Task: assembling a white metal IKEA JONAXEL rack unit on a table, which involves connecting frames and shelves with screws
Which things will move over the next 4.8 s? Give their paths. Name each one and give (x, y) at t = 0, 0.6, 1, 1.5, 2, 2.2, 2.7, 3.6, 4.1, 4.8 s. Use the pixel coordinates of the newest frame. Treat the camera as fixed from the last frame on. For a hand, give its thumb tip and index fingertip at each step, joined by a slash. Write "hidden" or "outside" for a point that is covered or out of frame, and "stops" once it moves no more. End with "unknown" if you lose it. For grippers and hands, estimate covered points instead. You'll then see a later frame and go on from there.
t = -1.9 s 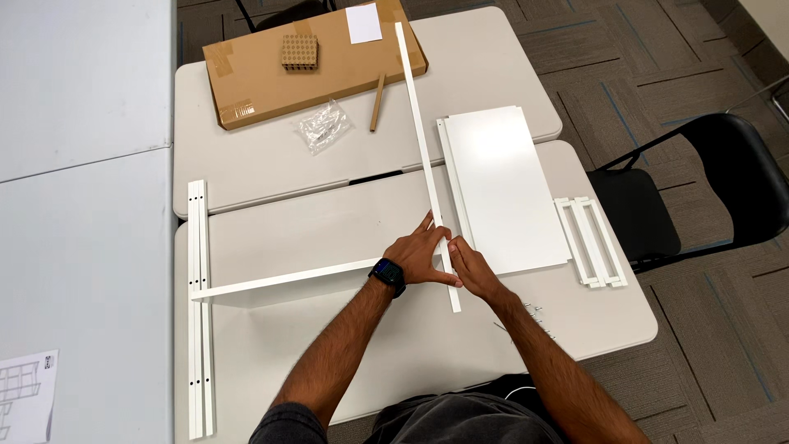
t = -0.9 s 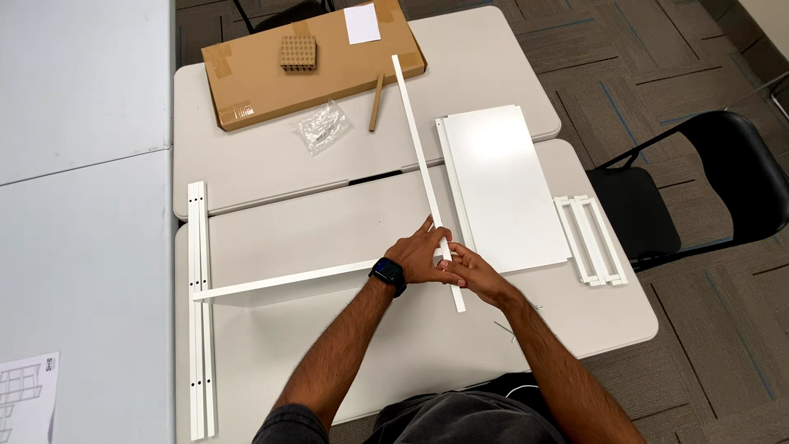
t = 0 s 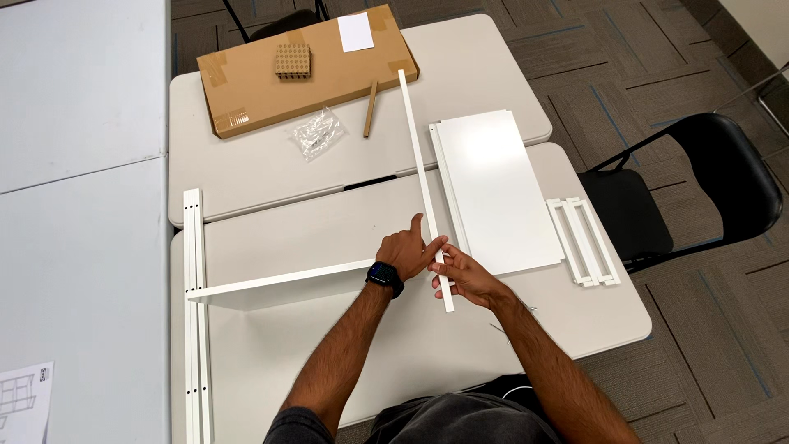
long white metal post: (424, 190) (427, 179) (429, 178) (443, 197) (457, 238) (465, 239) (449, 253) (458, 269) (452, 276) (464, 281)
white metal shelf panel: (308, 282) (309, 282) (305, 267) (307, 260) (316, 238) (314, 239) (304, 260) (297, 249) (296, 253) (311, 251)
left hand: (444, 238)/(421, 219) (448, 240)/(425, 243) (441, 244)/(420, 247) (439, 263)/(419, 260) (422, 295)/(409, 283) (416, 290)/(404, 283) (359, 284)/(333, 259) (353, 303)/(341, 276) (383, 342)/(366, 330) (402, 341)/(376, 335)
right hand: (431, 266)/(429, 252) (430, 271)/(428, 252) (422, 281)/(424, 259) (449, 238)/(441, 229) (438, 248)/(447, 239) (441, 253)/(451, 245) (421, 275)/(433, 265) (420, 290)/(433, 281) (417, 296)/(429, 287) (425, 303)/(436, 293)

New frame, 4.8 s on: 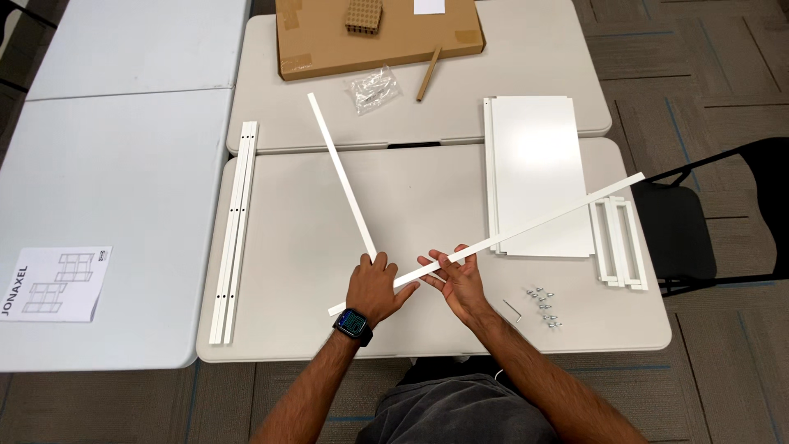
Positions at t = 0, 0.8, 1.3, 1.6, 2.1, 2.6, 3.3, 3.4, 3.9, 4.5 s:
white metal shelf panel: (346, 187) (362, 188) stops
right hand: (442, 256)/(455, 250) (480, 255)/(476, 248) (562, 256)/(561, 257) (577, 249)/(571, 256) (581, 252)/(579, 258) (573, 253)/(583, 258) (563, 249)/(590, 256) (569, 250)/(589, 261) (560, 252)/(560, 258) (561, 248)/(558, 253)

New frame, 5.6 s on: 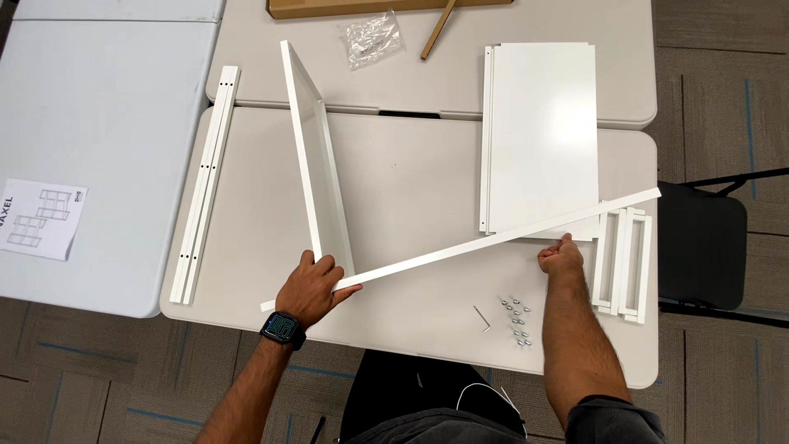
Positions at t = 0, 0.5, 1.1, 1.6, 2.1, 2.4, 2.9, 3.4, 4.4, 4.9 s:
long white metal post: (460, 249) (459, 249) (458, 250) (454, 250) (451, 251) (449, 251) (445, 251) (443, 253) (417, 255) (384, 279)
white metal shelf panel: (317, 166) (316, 166) (315, 167) (314, 168) (311, 171) (312, 174) (310, 176) (310, 182) (298, 190) (272, 186)
white metal shelf panel: (544, 138) (544, 139) (547, 139) (548, 139) (553, 136) (552, 134) (550, 135) (552, 137) (557, 137) (526, 146)
left hand: (357, 291)/(333, 283) (357, 291)/(333, 285) (356, 292)/(332, 286) (356, 292)/(332, 284) (357, 291)/(332, 284) (358, 292)/(332, 283) (358, 291)/(332, 283) (355, 290)/(330, 283) (332, 291)/(310, 284) (297, 296)/(279, 282)
right hand: (569, 235)/(562, 241) (574, 226)/(560, 237) (579, 225)/(566, 236) (584, 222)/(572, 236) (592, 207)/(592, 212) (601, 205)/(619, 208) (612, 207)/(619, 207) (612, 198)/(619, 192) (600, 184)/(600, 185) (558, 166)/(563, 172)

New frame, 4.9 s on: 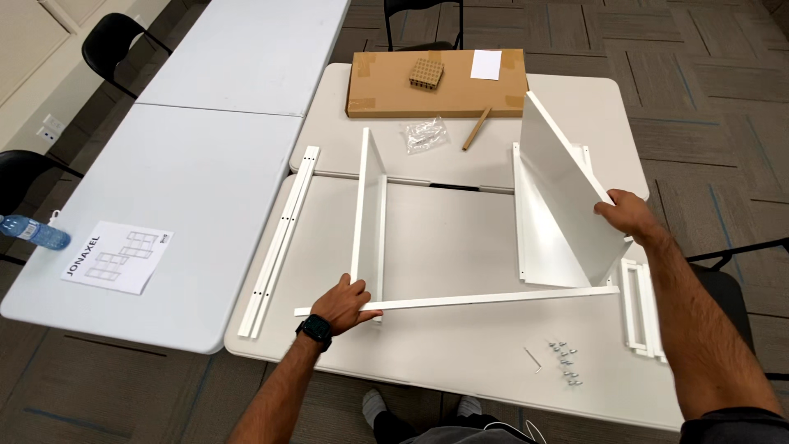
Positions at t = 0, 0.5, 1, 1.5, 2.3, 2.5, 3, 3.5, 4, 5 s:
long white metal post: (456, 301) (453, 303) (455, 302) (464, 303) (470, 297) (469, 299) (476, 300) (471, 297) stops
white metal shelf panel: (570, 195) (487, 199) (463, 202) (454, 206) (452, 209) (453, 210) (458, 212) (462, 208) stops
left hand: (380, 314)/(361, 303) (377, 318)/(357, 306) (380, 318)/(360, 306) (387, 317)/(366, 305) (391, 314)/(371, 304) (392, 314)/(372, 304) (398, 312)/(379, 303) (396, 311)/(376, 302) (398, 311)/(377, 302) (430, 306)/(416, 285)
right hand: (597, 209)/(601, 214) (502, 233)/(511, 232) (476, 243)/(480, 248) (469, 253)/(473, 257) (459, 257)/(470, 259) (464, 260)/(475, 262) (473, 263)/(485, 263) stops

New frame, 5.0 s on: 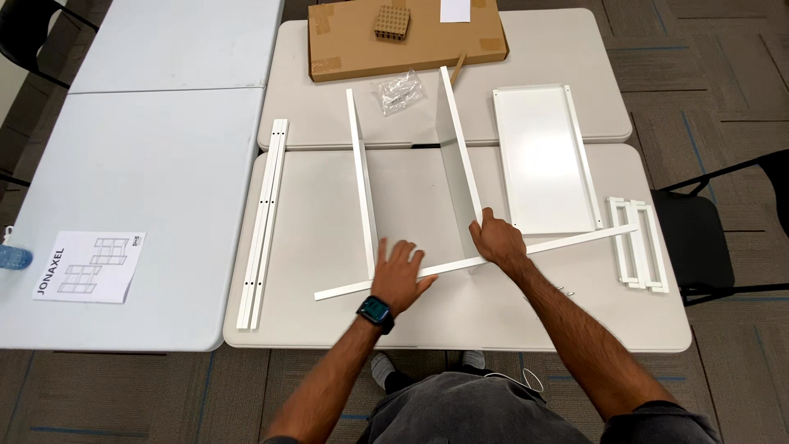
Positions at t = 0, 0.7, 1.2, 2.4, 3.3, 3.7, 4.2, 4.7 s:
small silver screw: hidden hidden hidden hidden hidden (509, 288) (505, 277) (496, 269)
left hand: (438, 276)/(420, 256) (488, 264)/(482, 244) (487, 265)/(488, 247) (487, 265)/(495, 243) stops
right hand: (475, 223)/(485, 226) (475, 215)/(486, 227) (476, 218)/(486, 233) (581, 292)/(581, 288) (545, 295)/(545, 293) (510, 293)/(509, 280) (505, 275)/(505, 274) (494, 274)/(498, 274)

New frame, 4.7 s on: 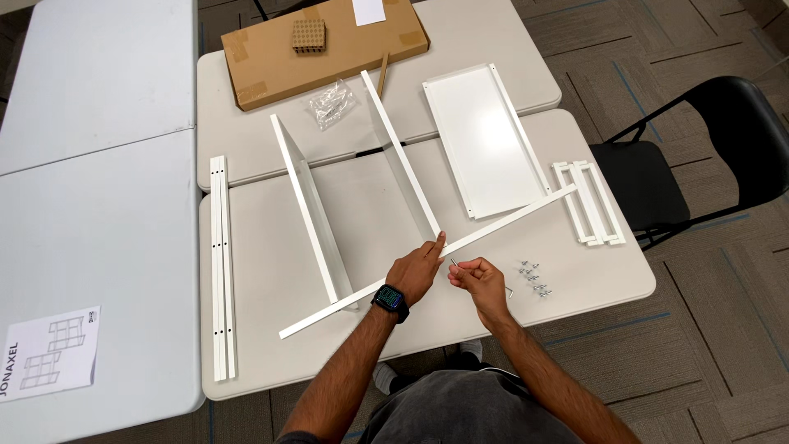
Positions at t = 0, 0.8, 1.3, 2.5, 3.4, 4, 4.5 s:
right hand: (452, 269)/(457, 267) (443, 260)/(450, 259) (443, 258)/(450, 257) (447, 256)/(449, 260) (450, 256)/(446, 261) (471, 250)/(465, 242) (440, 259)/(442, 242)

